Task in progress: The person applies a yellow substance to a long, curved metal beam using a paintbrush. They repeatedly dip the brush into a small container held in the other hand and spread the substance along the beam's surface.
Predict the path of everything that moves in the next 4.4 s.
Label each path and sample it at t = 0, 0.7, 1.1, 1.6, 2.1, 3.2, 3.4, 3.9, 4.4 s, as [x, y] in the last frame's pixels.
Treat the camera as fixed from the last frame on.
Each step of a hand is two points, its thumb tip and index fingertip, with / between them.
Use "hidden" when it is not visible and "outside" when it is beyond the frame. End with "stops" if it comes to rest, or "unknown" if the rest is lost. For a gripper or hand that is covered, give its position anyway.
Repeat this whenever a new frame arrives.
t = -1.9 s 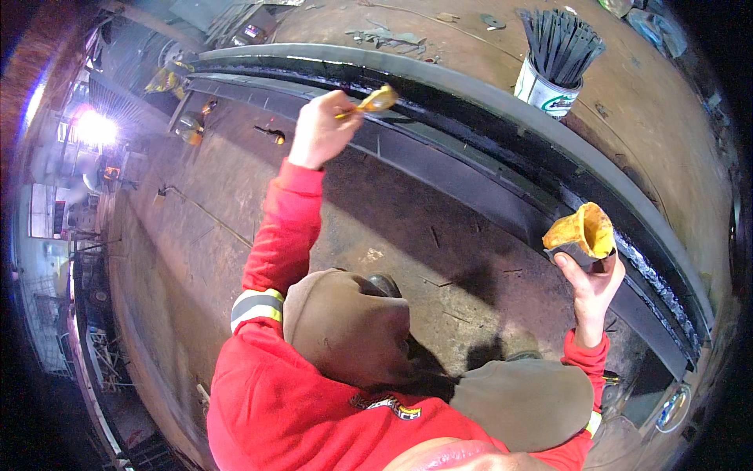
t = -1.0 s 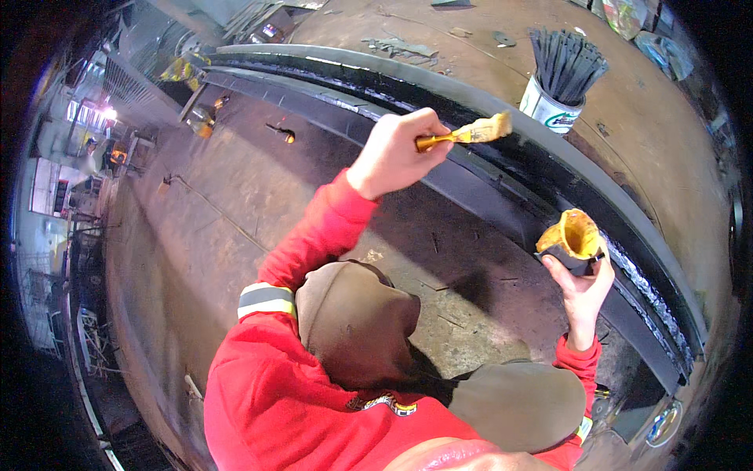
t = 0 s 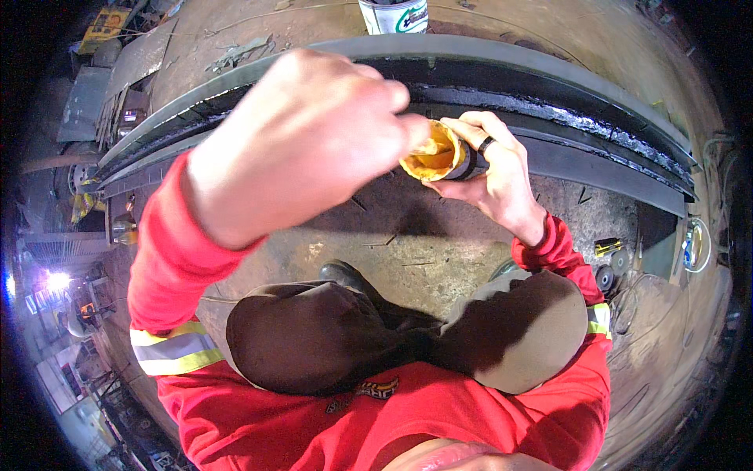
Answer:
yellow paintbrush: [357, 134] [345, 137] [268, 77] [281, 123] [348, 111] [320, 82] [342, 101] [346, 77] [353, 84]
small dark cup with yellow-coated rim: [442, 153] [441, 135] [449, 124] [474, 120] [502, 124] [519, 128] [512, 127] [520, 130] [523, 135]
left hand: [381, 149]/[369, 134] [310, 152]/[307, 145] [218, 126]/[233, 116] [258, 160]/[255, 151] [339, 132]/[332, 128] [305, 111]/[300, 103] [325, 113]/[322, 107] [328, 102]/[322, 95] [338, 115]/[338, 108]
right hand: [438, 179]/[442, 123] [434, 168]/[452, 118] [435, 158]/[465, 117] [452, 154]/[483, 117] [483, 157]/[506, 116] [500, 158]/[524, 119] [495, 159]/[520, 118] [496, 162]/[524, 122] [498, 166]/[528, 126]

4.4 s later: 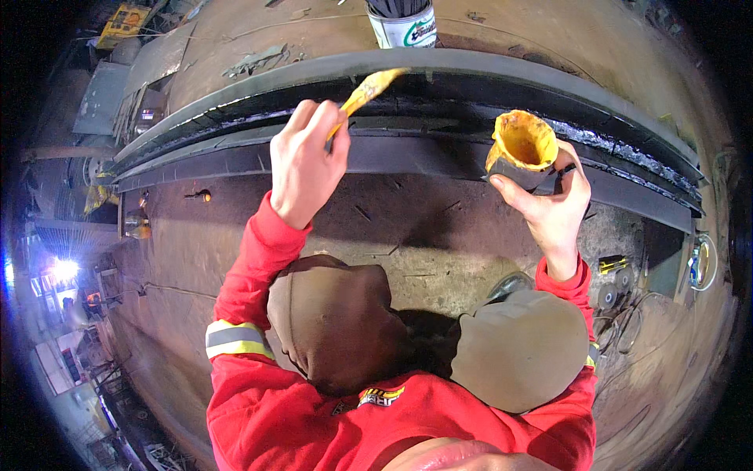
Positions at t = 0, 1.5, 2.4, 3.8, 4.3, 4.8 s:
yellow paintbrush: [360, 97] [322, 108] [356, 106] [420, 92] [411, 76] [392, 45]
small dark cup with yellow-coated rim: [522, 150] [515, 152] [568, 150] [585, 177] [556, 151] [522, 117]
left hand: [345, 126]/[345, 119] [297, 137]/[304, 128] [320, 129]/[338, 120] [381, 105]/[401, 102] outside [289, 59]/[289, 27]
right hand: [496, 180]/[527, 140] [492, 180]/[517, 142] [537, 170]/[574, 139] [561, 198]/[590, 172] [532, 180]/[559, 147] [506, 154]/[527, 106]

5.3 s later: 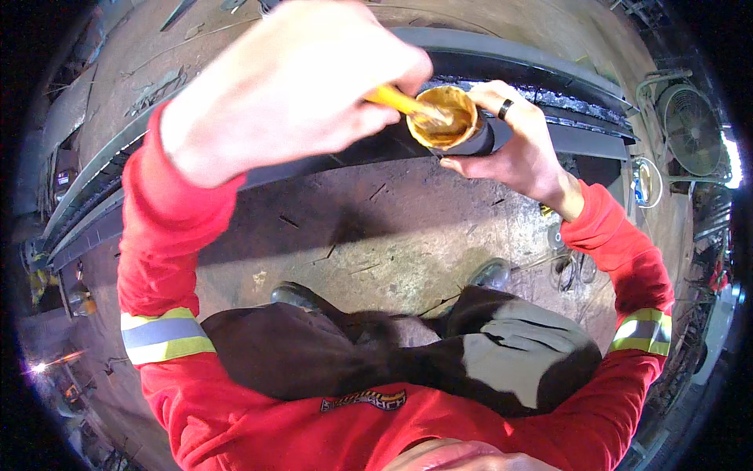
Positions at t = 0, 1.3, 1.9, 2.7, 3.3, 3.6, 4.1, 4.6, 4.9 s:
yellow paintbrush: [402, 102] [490, 106] [454, 46] outside [331, 80] [436, 69] [340, 72] [405, 49] [342, 80]
small dark cup with yellow-coated rim: [452, 121] [503, 130] [524, 88] [543, 90] [567, 78] [570, 80] [579, 80] [603, 97] [606, 100]
left hand: [382, 107]/[391, 86] [474, 111]/[485, 93] [397, 31]/[393, 26] [358, 10]/outside [301, 113]/[318, 98] [416, 92]/[428, 83] [307, 111]/[331, 88] [355, 78]/[382, 65] [299, 110]/[329, 87]
right hand: [451, 160]/[456, 103] [498, 161]/[519, 115] [510, 116]/[526, 91] [532, 105]/[540, 90] [559, 89]/[568, 72] [556, 83]/[563, 61] [569, 88]/[579, 74] [596, 94]/[600, 77] [599, 100]/[602, 84]

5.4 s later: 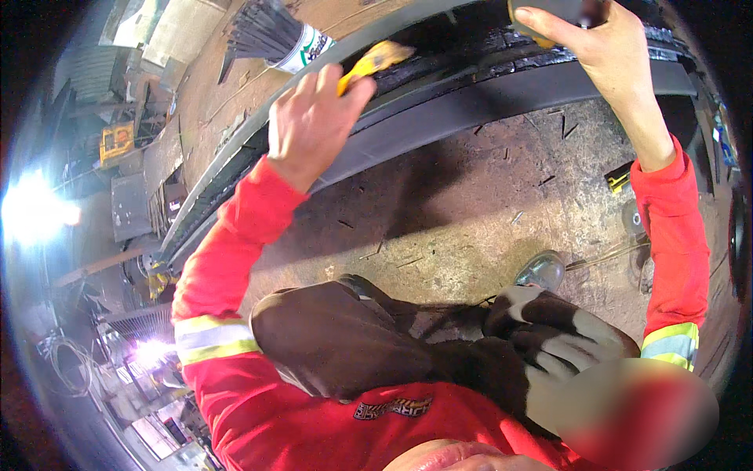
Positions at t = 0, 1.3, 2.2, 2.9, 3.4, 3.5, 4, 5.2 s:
yellow paintbrush: [369, 62] [409, 47] outside [433, 32] [416, 47] [441, 50] [402, 38] outside
small dark cup with yellow-coated rim: [547, 14] [560, 11] [566, 39] [530, 59] [519, 53] [522, 60] [516, 53] [531, 34]
left hand: [338, 101]/[349, 93] [368, 72]/[389, 62] [356, 18]/outside [376, 55]/[379, 29] [373, 71]/[375, 42] [395, 64]/[401, 39] [359, 65]/[360, 48] [374, 36]/[368, 14]
right hand: [523, 10]/outside [552, 27]/[577, 2] [559, 74]/[580, 25] [531, 98]/[545, 37] [514, 88]/[531, 31] [515, 94]/[531, 36] [514, 96]/[530, 34] [524, 66]/[537, 38]

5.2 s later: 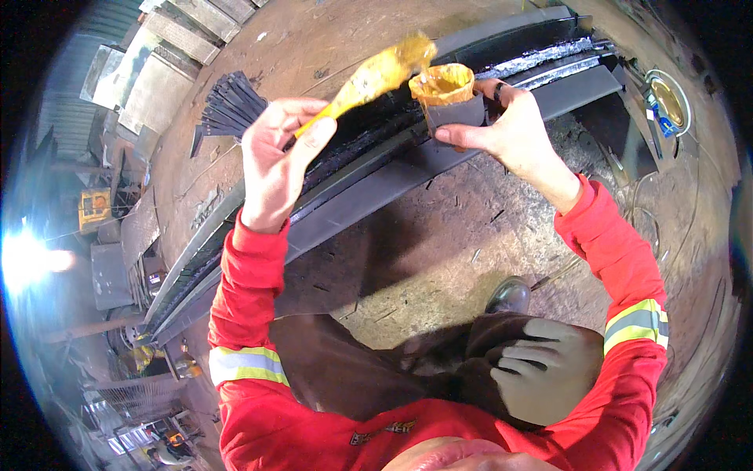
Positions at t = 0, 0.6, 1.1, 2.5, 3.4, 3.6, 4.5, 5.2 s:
yellow paintbrush: [359, 88] [356, 102] [383, 115] [360, 121] [274, 165] [243, 176] [236, 212] [279, 217]
small dark cup with yellow-coated rim: [448, 99] [515, 67] [549, 73] [562, 48] [557, 104] [561, 113] [624, 127] [601, 128]
left hand: [326, 129]/[320, 109] [312, 133]/[313, 109] [355, 140]/[363, 130] [347, 167]/[355, 143] [250, 183]/[254, 170] [227, 197]/[231, 183] [241, 238]/[234, 232] [281, 234]/[282, 235]
right hand: [443, 130]/[456, 99] [503, 83]/[521, 63] [536, 70]/[546, 55] [554, 73]/[561, 40] [548, 128]/[558, 91] [553, 136]/[562, 95] [609, 144]/[626, 115] [585, 143]/[605, 114]

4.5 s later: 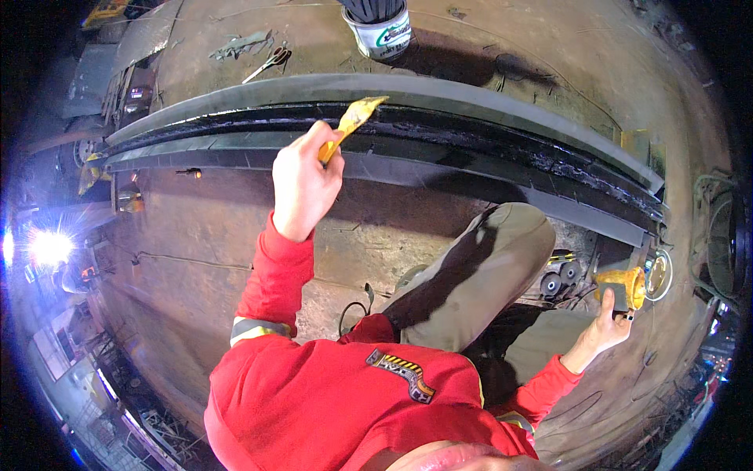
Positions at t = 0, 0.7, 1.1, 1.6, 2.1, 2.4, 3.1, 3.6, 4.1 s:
yellow paintbrush: [349, 121] [369, 138] [340, 127] [329, 130] [363, 148] [357, 142] [364, 144] [365, 143] [355, 128]
small dark cup with yellow-coated rim: [620, 288] [611, 281] [610, 277] [604, 272] [597, 272] [596, 272] [590, 264] [592, 262] [565, 254]
left hand: [338, 149]/[336, 141] [363, 156]/[360, 155] [339, 153]/[332, 151] [329, 154]/[321, 153] [356, 170]/[349, 165] [352, 165]/[345, 160] [359, 165]/[351, 161] [358, 163]/[349, 159] [342, 169]/[344, 157]
right hand: [607, 288]/[627, 284] [599, 281]/[619, 276] [598, 277]/[620, 269] [592, 273]/[618, 265] [583, 274]/[609, 264] [582, 273]/[607, 264] [580, 265]/[599, 258] [577, 265]/[602, 254] [543, 267]/[574, 238]

